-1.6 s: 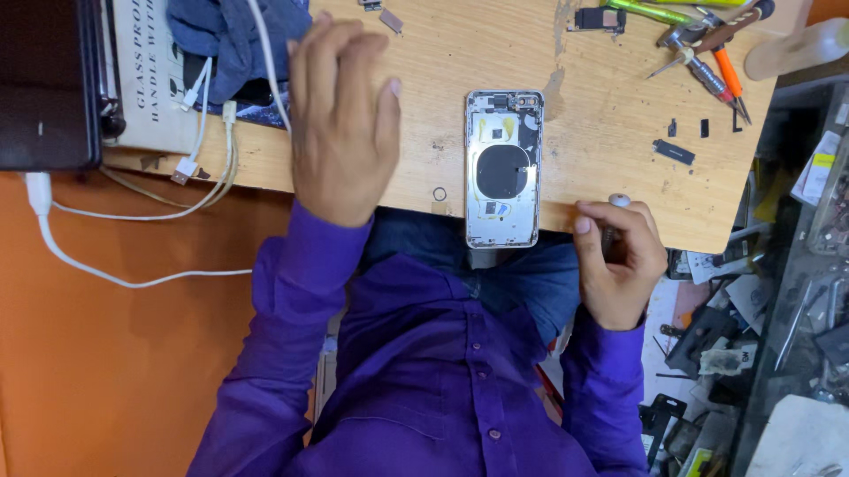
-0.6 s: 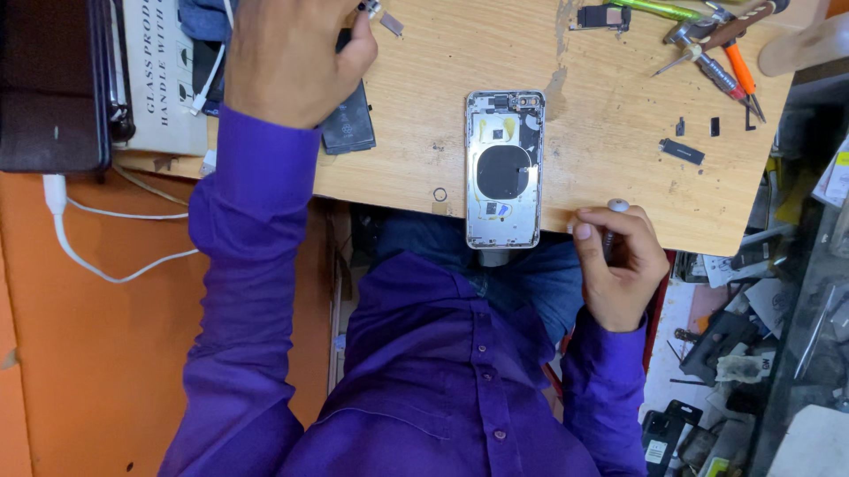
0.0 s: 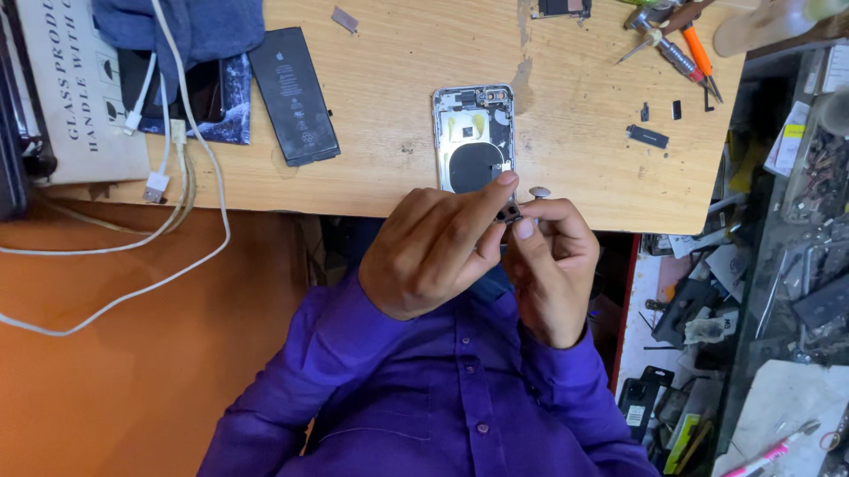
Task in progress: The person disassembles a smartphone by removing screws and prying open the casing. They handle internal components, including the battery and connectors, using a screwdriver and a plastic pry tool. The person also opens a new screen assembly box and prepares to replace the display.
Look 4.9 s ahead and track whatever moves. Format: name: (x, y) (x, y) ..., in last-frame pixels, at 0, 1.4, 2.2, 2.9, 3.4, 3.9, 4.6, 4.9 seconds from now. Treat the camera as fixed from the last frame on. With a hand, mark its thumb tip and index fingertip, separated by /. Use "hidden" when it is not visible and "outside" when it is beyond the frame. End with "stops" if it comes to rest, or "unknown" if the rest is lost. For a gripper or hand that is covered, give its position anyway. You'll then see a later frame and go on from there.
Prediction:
silver precision screwdriver: (537, 201) (530, 78) (541, 78) (558, 82) (583, 102) (519, 192) (533, 165) (530, 50)
open phone housing: (476, 150) (479, 165) (478, 165) (460, 156) stops
small camera module: (508, 212) (491, 95) (497, 93) (480, 85) stops
small metal cover plate: (345, 19) (345, 19) (345, 19) (345, 19) (331, 34) (477, 191) (485, 181) (499, 88)
left hand: (485, 212)/(505, 168) (476, 150)/(462, 100) (475, 151)/(464, 101) (322, 5)/outside (317, 52)/(304, 50) (475, 208)/(468, 202) (469, 185)/(472, 185) (435, 130)/(431, 124)
right hand: (525, 220)/(522, 213) (519, 109)/(518, 101) (523, 118)/(519, 98) (543, 105)/(533, 78) (560, 104)/(549, 90) (489, 207)/(496, 192) (499, 188)/(509, 169) (518, 99)/(522, 82)

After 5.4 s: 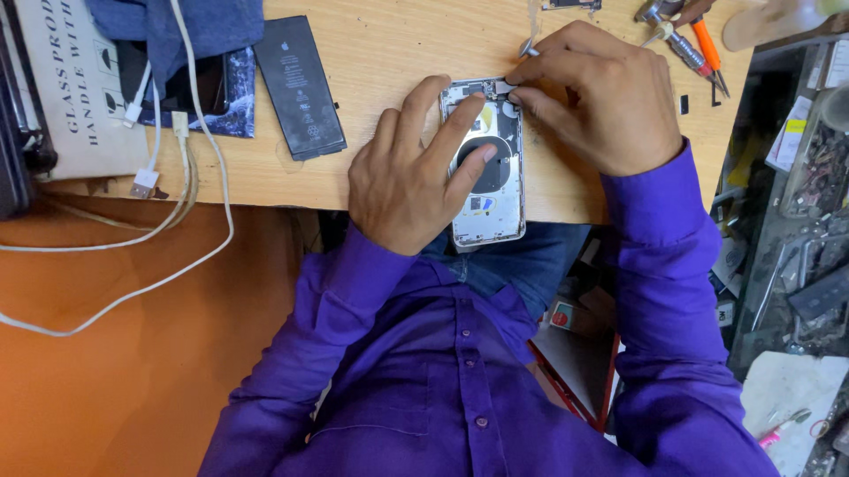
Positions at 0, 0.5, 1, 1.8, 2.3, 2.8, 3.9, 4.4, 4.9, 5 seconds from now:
silver precision screwdriver: (531, 50) (536, 43) (539, 188) (536, 162) (546, 66) (531, 59) (573, 24) (377, 0) (403, 12) (409, 14)
small metal cover plate: (504, 87) (508, 91) (499, 193) (489, 178) (508, 100) (504, 92) (497, 83) stops
left hand: (488, 150)/(475, 100) (494, 149)/(477, 94) (482, 200)/(492, 195) (472, 180)/(482, 173) (483, 109)/(480, 101) (492, 136)/(493, 87) (411, 141)/(410, 128) (397, 142)/(394, 135) (395, 136)/(392, 125) (398, 137)/(393, 126)
right hand: (527, 97)/(525, 83) (527, 84)/(535, 73) (501, 207)/(510, 197) (498, 179)/(506, 161) (532, 113)/(530, 93) (518, 98)/(519, 77) (595, 15)/outside outside unknown

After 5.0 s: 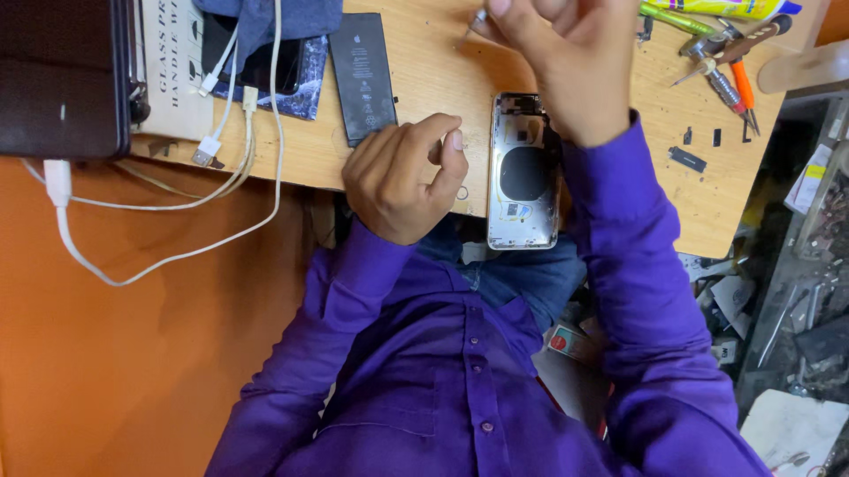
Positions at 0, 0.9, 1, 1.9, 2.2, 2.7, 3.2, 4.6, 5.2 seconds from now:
silver precision screwdriver: (478, 19) (654, 163) (660, 167) (668, 185) (667, 191) (663, 194) (664, 193) (589, 50) (569, 62)
left hand: (454, 131)/(452, 119) (573, 201)/(568, 188) (576, 203)/(567, 191) (577, 209)/(566, 196) (575, 209)/(566, 194) (575, 213)/(564, 196) (572, 214)/(554, 174) (560, 197)/(536, 100) (556, 196)/(531, 107)
right hand: outside (634, 171)/(737, 134) (639, 176)/(744, 142) (630, 188)/(766, 184) (627, 193)/(766, 196) (622, 195)/(761, 197) (630, 190)/(769, 190) (544, 86)/(643, 18) (542, 76)/(597, 24)

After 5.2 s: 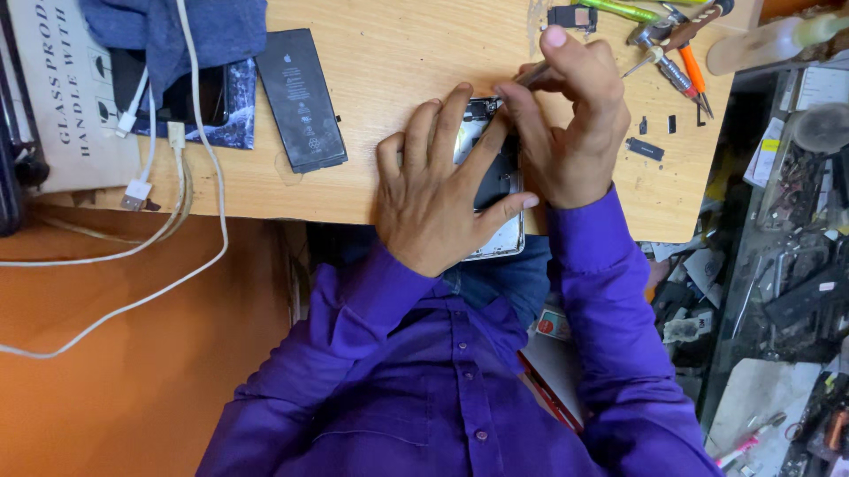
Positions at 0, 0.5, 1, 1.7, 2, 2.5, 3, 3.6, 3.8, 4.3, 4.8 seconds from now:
silver precision screwdriver: (531, 76) (542, 80) (525, 75) (556, 179) (410, 171) (349, 85) (362, 124) (373, 114) stops
orange screwdriver: (694, 72) (694, 72) (694, 72) (694, 72) (694, 72) (694, 72) (702, 70) (696, 231) (650, 253) (613, 244) (625, 232)
left hand: (530, 202)/(500, 114) (529, 198)/(503, 113) (530, 193)/(505, 113) (533, 211)/(527, 144) (486, 187)/(479, 202) (402, 80)/(354, 101) (394, 75)/(364, 65) (383, 67)/(372, 71) (377, 70)/(367, 67) (496, 204)/(488, 208) (495, 227)/(491, 211)
right hand: (508, 83)/(557, 34) (512, 80)/(551, 32) (513, 84)/(557, 32) (555, 192)/(622, 165) (533, 239)/(551, 210) (758, 110)/(763, 101) (719, 82)/(717, 80) (712, 233)/(721, 204) (667, 255)/(662, 232) (619, 265)/(644, 214) (620, 260)/(663, 217)

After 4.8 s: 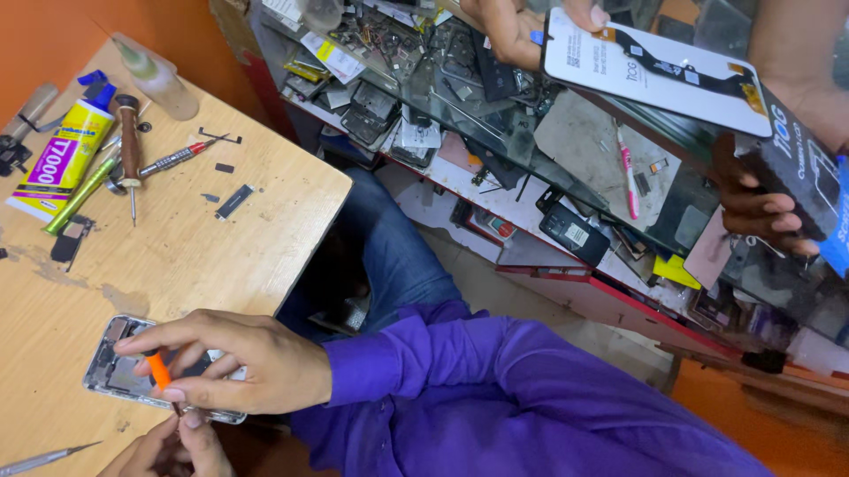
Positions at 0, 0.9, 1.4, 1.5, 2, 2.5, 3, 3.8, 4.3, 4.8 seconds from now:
orange screwdriver: (161, 374) (158, 404) (146, 372) (141, 361) (132, 366) (130, 371) (118, 366) (46, 397) (45, 394) (47, 379)
open phone housing: (153, 368) (153, 368) (153, 368) (153, 368) (153, 368) (153, 368) (153, 368) (186, 382) (176, 389) (167, 399)
left hand: (190, 413)/(184, 400) (165, 427)/(136, 435) (106, 459)/(76, 475) (104, 456)/(72, 475) (89, 453)/outside (91, 453)/outside (92, 431)/(54, 449) (126, 396)/(51, 414) (117, 398)/(41, 414) (119, 396)/(10, 422)
right hand: (181, 396)/(141, 349) (176, 401)/(137, 389) (145, 394)/(132, 345) (135, 391)/(132, 330) (119, 402)/(129, 328) (123, 402)/(123, 342) (114, 388)/(94, 354) (56, 397)/outside (59, 393)/outside (61, 383)/outside

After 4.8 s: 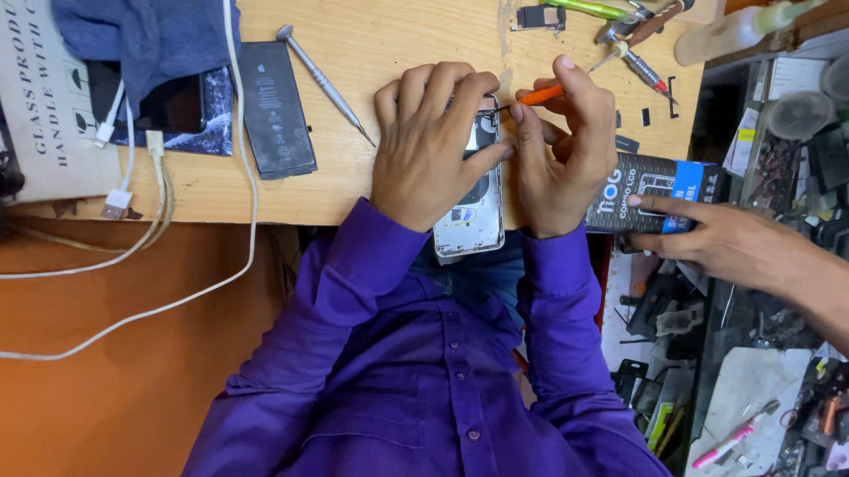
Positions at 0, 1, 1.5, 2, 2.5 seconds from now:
orange screwdriver: (537, 95) (545, 90) (543, 92) (541, 94) (802, 163)
open phone housing: (471, 175) (476, 173) (476, 173) (475, 174) (494, 195)
left hand: (508, 149)/(492, 85) (511, 151)/(496, 85) (507, 149)/(494, 85) (504, 147)/(492, 88) (548, 168)/(550, 94)
right hand: (522, 103)/(562, 66) (525, 102)/(570, 60) (524, 104)/(573, 64) (521, 104)/(566, 67) (744, 157)/(786, 112)

